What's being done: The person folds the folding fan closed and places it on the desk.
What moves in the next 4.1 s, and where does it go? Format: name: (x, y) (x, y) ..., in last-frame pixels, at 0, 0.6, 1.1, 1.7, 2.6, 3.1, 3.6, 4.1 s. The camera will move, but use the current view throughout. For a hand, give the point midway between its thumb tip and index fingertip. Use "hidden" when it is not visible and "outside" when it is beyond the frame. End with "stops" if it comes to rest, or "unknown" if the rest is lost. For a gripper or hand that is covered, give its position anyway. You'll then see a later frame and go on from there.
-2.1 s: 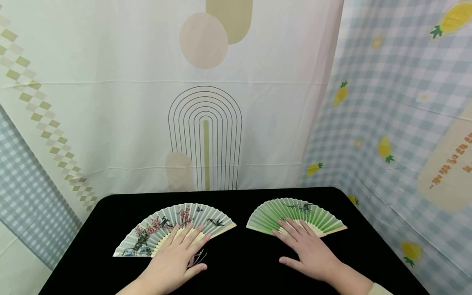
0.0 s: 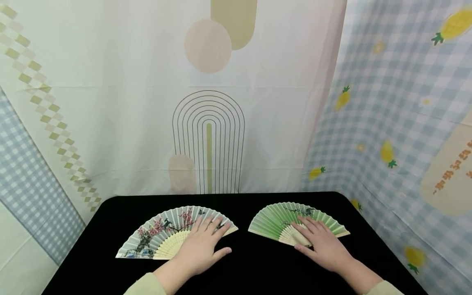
left hand: (232, 235) (239, 231) (241, 227) (244, 223) (250, 221) stops
right hand: (294, 234) (301, 229) (307, 227) (316, 224) (329, 226) (334, 226) stops

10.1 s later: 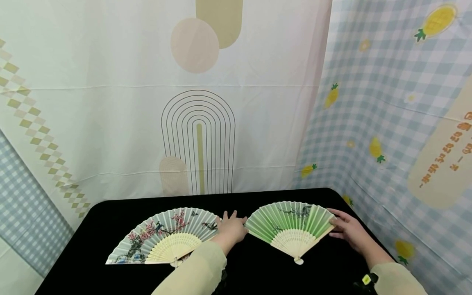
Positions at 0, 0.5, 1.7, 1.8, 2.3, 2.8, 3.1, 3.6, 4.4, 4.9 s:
green folding fan: (292, 227) (292, 227) (294, 226) (294, 226) (294, 225) (296, 223) (296, 222) (296, 218) (291, 215) (288, 214)
right hand: (329, 213) (332, 214) (336, 214) (336, 214) (338, 213) (340, 213) (341, 212) (342, 211) (339, 209) (337, 208)

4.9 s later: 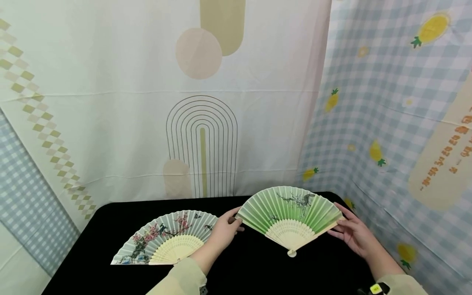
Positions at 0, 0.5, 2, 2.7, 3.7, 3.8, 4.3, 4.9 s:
green folding fan: (289, 216) (284, 214) (276, 216) (271, 219) (261, 219) (261, 219) (260, 218) (257, 218)
left hand: (244, 212) (238, 211) (230, 211) (225, 210) (219, 211) (218, 211) stops
right hand: (338, 211) (334, 211) (325, 210) (318, 210) (306, 207) (306, 207) (305, 206) (302, 204)

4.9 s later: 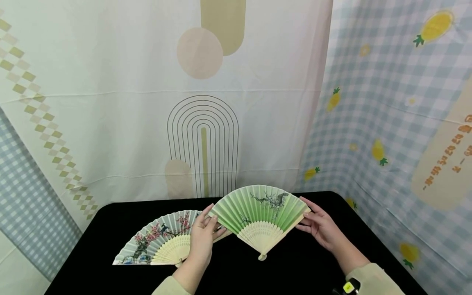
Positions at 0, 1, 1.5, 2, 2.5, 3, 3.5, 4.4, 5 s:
green folding fan: (259, 218) (257, 212) (256, 213) (255, 215) (254, 218) (252, 221) (252, 221) (250, 224) (251, 226)
right hand: (304, 204) (302, 201) (301, 201) (299, 202) (295, 202) (291, 203) (290, 202) (285, 202) (284, 203)

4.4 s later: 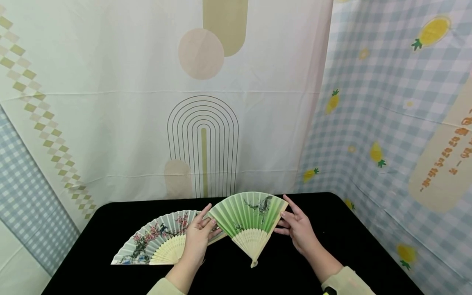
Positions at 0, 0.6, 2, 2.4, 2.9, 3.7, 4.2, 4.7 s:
green folding fan: (249, 225) (250, 226) (247, 226) (248, 227) (246, 229) (246, 233) stops
left hand: (215, 211) (217, 210) (218, 207) (218, 207) (219, 208) (223, 210) stops
right hand: (284, 203) (283, 203) (279, 203) (278, 203) (276, 204) (272, 206) (271, 207) (269, 209)

